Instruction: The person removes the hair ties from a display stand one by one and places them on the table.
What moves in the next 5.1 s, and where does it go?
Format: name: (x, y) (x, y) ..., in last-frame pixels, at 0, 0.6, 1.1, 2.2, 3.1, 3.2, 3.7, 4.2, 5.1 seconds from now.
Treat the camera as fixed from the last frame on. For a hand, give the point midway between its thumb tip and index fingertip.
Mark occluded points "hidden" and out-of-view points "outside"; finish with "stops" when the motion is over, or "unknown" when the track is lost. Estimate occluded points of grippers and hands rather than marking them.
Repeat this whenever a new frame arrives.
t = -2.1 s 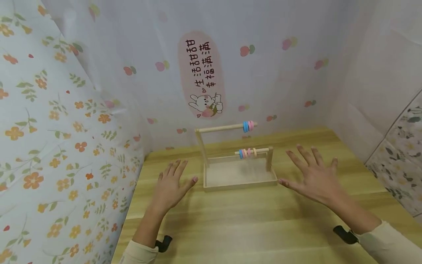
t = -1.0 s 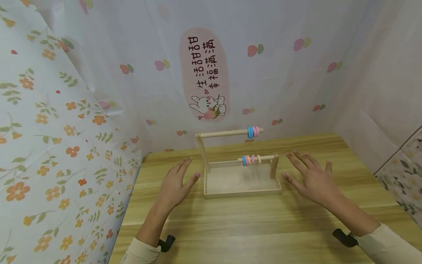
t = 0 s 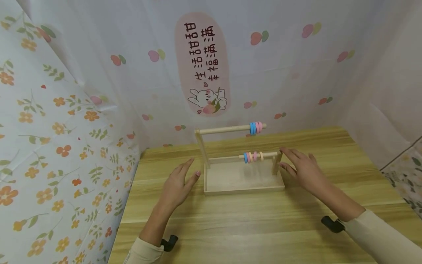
left hand: (199, 166) (201, 167) (205, 167) (220, 165) (233, 162) (234, 162) (238, 161) (244, 159) (249, 157)

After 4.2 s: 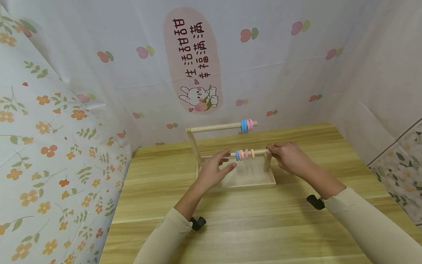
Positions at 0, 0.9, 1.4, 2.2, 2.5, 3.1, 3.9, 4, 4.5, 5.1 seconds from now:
blue hair tie: (237, 155) (237, 155) (237, 155) (231, 155) (227, 156) (219, 166) (210, 180) (209, 183) (210, 194) (209, 203)
left hand: (236, 157) (241, 155) (242, 155) (236, 155) (233, 157) (225, 165) (215, 179) (215, 182) (216, 195) (215, 204)

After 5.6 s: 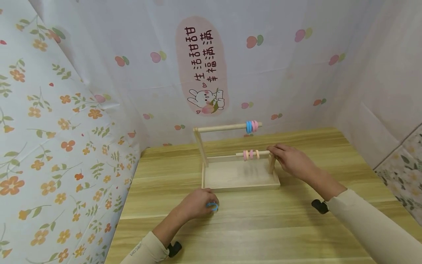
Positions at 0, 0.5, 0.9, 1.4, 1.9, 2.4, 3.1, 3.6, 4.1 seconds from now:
left hand: (218, 209) (217, 212) (216, 213) (218, 209) (220, 184) (223, 172) (231, 163) (238, 158) (244, 156)

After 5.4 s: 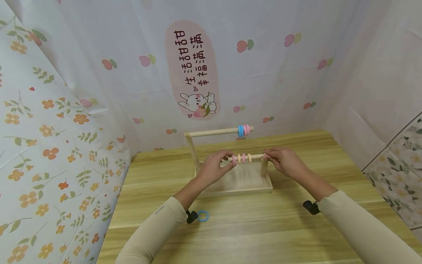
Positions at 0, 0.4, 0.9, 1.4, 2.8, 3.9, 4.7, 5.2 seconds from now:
pink hair tie: (234, 160) (228, 160) (221, 161) (217, 162) (218, 188) (220, 210) (222, 215) (223, 216)
left hand: (238, 159) (233, 160) (226, 160) (220, 166) (220, 192) (223, 213) (224, 218) (225, 219)

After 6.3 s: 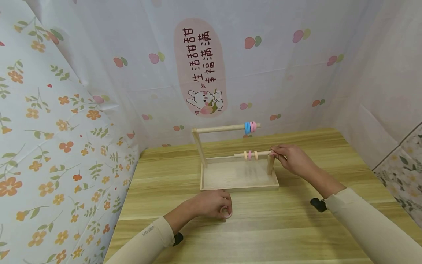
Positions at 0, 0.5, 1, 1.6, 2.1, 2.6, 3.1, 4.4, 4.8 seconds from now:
left hand: (230, 218) (235, 206) (233, 184) (230, 169) (233, 163) (238, 160) (244, 157) (249, 155) (245, 156)

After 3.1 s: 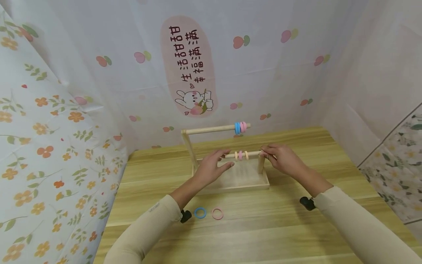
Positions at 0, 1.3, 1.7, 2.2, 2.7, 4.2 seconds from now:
pale yellow hair tie: (236, 155) (234, 156) (230, 156) (227, 156) (225, 156) (214, 162)
left hand: (235, 157) (239, 156) (235, 157) (233, 157) (228, 159) (218, 167)

